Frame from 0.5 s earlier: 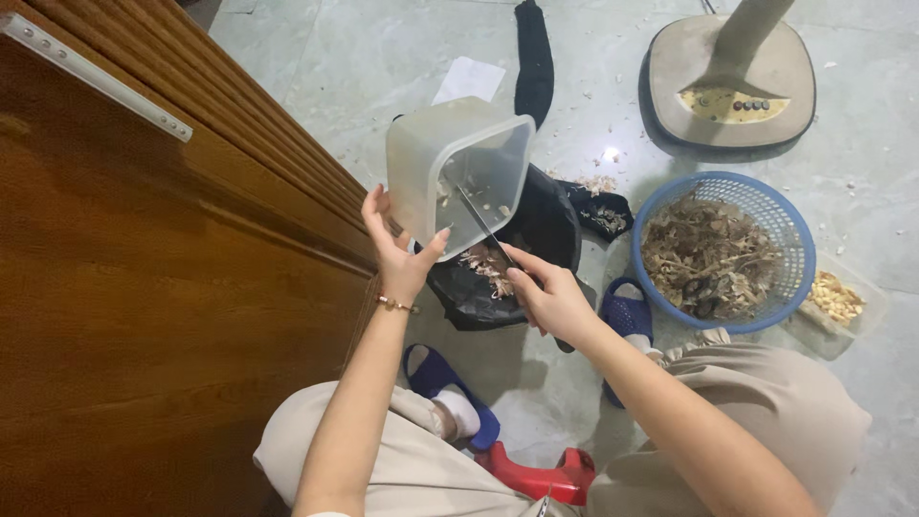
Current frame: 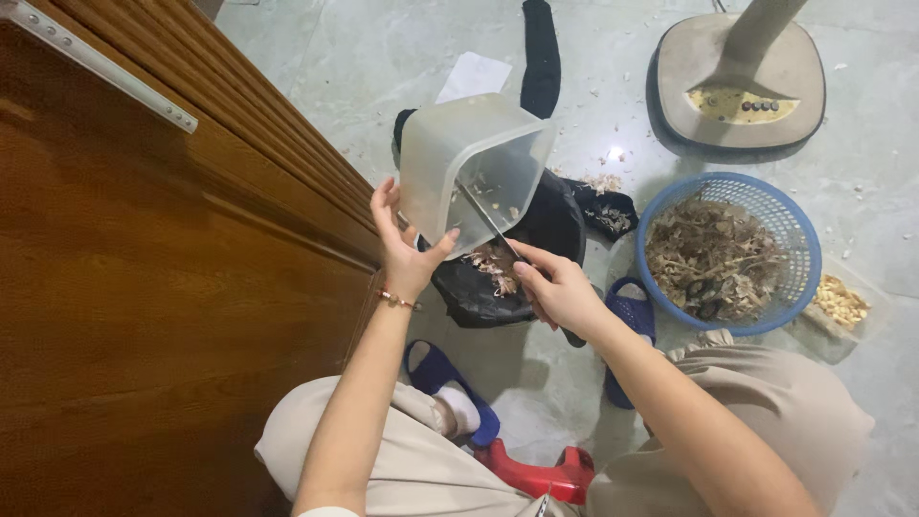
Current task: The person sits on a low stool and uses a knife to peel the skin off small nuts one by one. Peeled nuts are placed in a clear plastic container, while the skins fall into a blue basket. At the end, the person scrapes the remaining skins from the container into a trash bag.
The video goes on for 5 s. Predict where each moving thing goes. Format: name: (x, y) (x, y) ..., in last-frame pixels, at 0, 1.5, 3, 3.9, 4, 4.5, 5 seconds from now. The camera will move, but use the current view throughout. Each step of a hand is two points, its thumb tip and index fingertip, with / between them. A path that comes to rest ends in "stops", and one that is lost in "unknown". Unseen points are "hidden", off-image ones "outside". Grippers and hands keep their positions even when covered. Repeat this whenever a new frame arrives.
large clear plastic container: (474, 172) (398, 175) (403, 167) (409, 167) (416, 169) (522, 159) (609, 180)
black-handled knife: (511, 250) (544, 255) (551, 206) (548, 186) (578, 190) (746, 189) (769, 170)
left hand: (454, 234)/(390, 178) (422, 216)/(341, 192) (424, 208)/(341, 194) (409, 208)/(338, 195) (407, 209)/(345, 197) (473, 204)/(485, 196) (564, 225)/(542, 213)
right hand: (520, 265)/(506, 242) (548, 279)/(548, 265) (551, 204)/(560, 207) (556, 195)/(560, 201) (583, 193)/(586, 197) (757, 197)/(737, 201) (773, 200)/(764, 195)

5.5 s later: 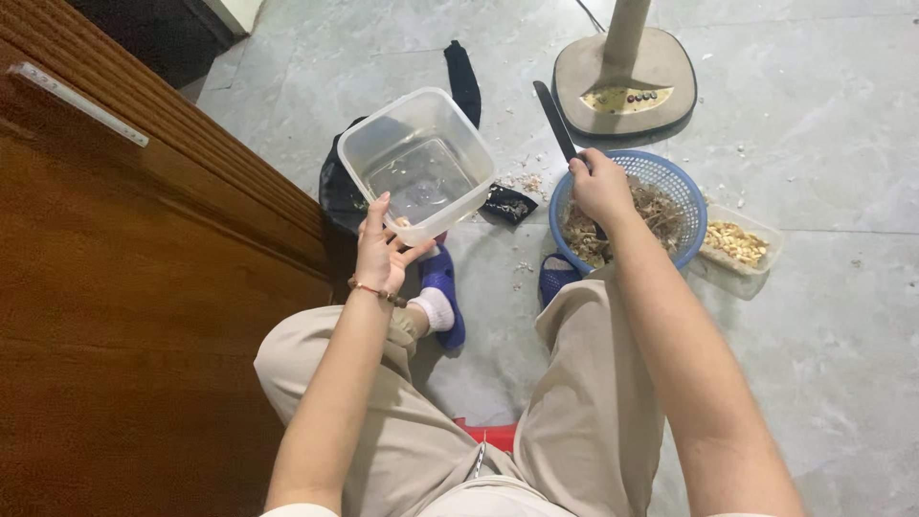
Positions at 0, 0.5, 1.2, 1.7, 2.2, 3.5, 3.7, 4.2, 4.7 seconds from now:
large clear plastic container: (418, 164) (478, 164) (668, 201) (712, 312) (688, 287) (643, 294) (613, 280) (632, 274) (632, 274)
black-handled knife: (564, 144) (572, 141) (738, 207) (711, 379) (711, 343) (630, 321) (612, 308) (709, 299) (759, 165)
blue plastic basket: (629, 213) (629, 213) (629, 213) (590, 231) (597, 231) (524, 215) stops
left hand: (383, 197)/(394, 201) (442, 185)/(438, 189) (568, 213)/(550, 183) (536, 258)/(520, 253) (554, 258)/(551, 259) (501, 252)/(503, 247) (498, 257)/(499, 252) (581, 234)/(583, 227) (643, 174)/(652, 171)
right hand: (574, 163)/(575, 162) (571, 154)/(566, 175) (718, 233)/(720, 226) (721, 342)/(726, 348) (706, 315)/(707, 324) (613, 304)/(612, 317) (595, 294)/(598, 291) (695, 291)/(691, 288) (756, 181)/(752, 177)

